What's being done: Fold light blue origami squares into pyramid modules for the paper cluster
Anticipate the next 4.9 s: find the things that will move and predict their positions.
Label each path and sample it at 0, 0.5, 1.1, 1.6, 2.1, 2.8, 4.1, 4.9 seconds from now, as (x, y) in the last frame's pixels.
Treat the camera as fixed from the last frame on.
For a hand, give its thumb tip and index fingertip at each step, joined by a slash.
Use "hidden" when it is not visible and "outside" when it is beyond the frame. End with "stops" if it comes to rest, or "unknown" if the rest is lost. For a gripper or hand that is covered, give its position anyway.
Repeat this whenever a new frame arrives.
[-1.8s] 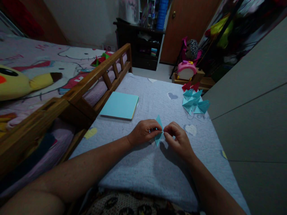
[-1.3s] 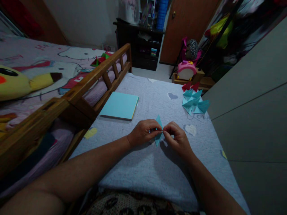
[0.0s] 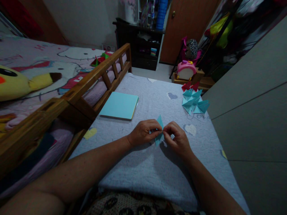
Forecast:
light blue origami pyramid module: (160, 130) (160, 131) (159, 133) (159, 135) (159, 135) (160, 130) (191, 117) (197, 112)
left hand: (161, 132)/(161, 135) (161, 132)/(163, 130) (158, 131)/(160, 132) (158, 133)/(159, 134) (159, 131)/(158, 132) (158, 125)/(160, 127) (154, 126)/(154, 109) (154, 128)/(156, 115)
right hand: (165, 132)/(165, 135) (165, 132)/(165, 134) (162, 131)/(161, 131) (165, 129)/(165, 132) (168, 127)/(167, 123) (168, 126)/(166, 123) (196, 121)/(191, 117) unknown

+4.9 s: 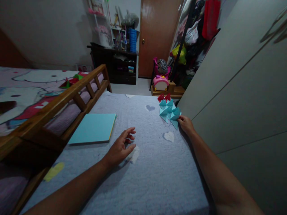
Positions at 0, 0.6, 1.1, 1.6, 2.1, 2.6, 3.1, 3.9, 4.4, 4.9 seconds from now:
light blue square paper sheet: (94, 128) (94, 128) (94, 128) (94, 128) (94, 128) (94, 128) (94, 128) (99, 123) (128, 136) (137, 138)
left hand: (134, 144)/(134, 130) (134, 145)/(135, 130) (134, 145)/(135, 131) (131, 141)/(135, 135) (115, 130)/(114, 123) (115, 135)/(113, 128) (102, 143)/(110, 126) (97, 124)/(100, 123) (134, 143)/(136, 142) (132, 146)/(131, 147)

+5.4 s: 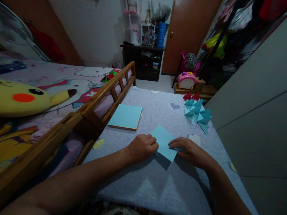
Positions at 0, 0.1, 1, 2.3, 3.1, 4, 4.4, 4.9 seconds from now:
light blue square paper sheet: (164, 142) (163, 143) (164, 136) (163, 139) (165, 141) (167, 142) (168, 143) (169, 144)
left hand: (155, 145)/(153, 148) (156, 145)/(154, 147) (150, 141)/(154, 135) (155, 141)/(152, 139) (154, 145)/(155, 138) (159, 143)/(155, 149) (159, 143)/(152, 149) (159, 144)/(151, 150)
right hand: (176, 151)/(168, 150) (177, 155)/(168, 150) (174, 145)/(175, 148) (172, 142)/(172, 141) (171, 143)/(171, 140) (173, 139)/(173, 144) stops

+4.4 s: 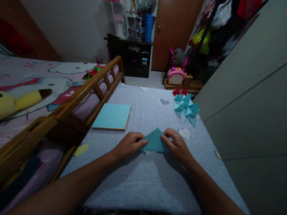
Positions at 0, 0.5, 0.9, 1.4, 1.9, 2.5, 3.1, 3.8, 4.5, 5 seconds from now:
light blue square paper sheet: (155, 142) (155, 142) (156, 143) (156, 144) (156, 144) (154, 143) (151, 138) stops
left hand: (149, 142)/(142, 148) (149, 142)/(141, 150) (149, 143)/(145, 148) (149, 143)/(144, 150) (149, 142)/(143, 150) (147, 140)/(142, 147) (143, 138)/(144, 131) (142, 137)/(143, 134) stops
right hand: (162, 136)/(163, 141) (162, 136)/(163, 141) (161, 137)/(166, 143) (162, 137)/(166, 143) (161, 137)/(166, 143) (160, 137)/(162, 141) (157, 132)/(157, 135) stops

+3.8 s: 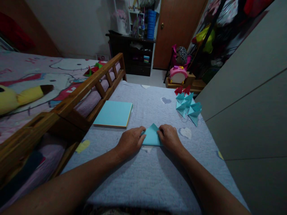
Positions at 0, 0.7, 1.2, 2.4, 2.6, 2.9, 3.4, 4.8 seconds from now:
left hand: (144, 135)/(145, 132) (144, 135)/(145, 132) (144, 135)/(145, 132) (148, 137)/(148, 136) (154, 149)/(157, 141) (154, 155)/(157, 140) (155, 159)/(159, 143) (153, 168)/(157, 143)
right hand: (159, 131)/(158, 133) (158, 130)/(158, 133) (158, 130)/(158, 133) (158, 130)/(159, 133) (159, 130)/(159, 133) (159, 130)/(159, 133) (159, 130)/(159, 132) (160, 146)/(153, 140)

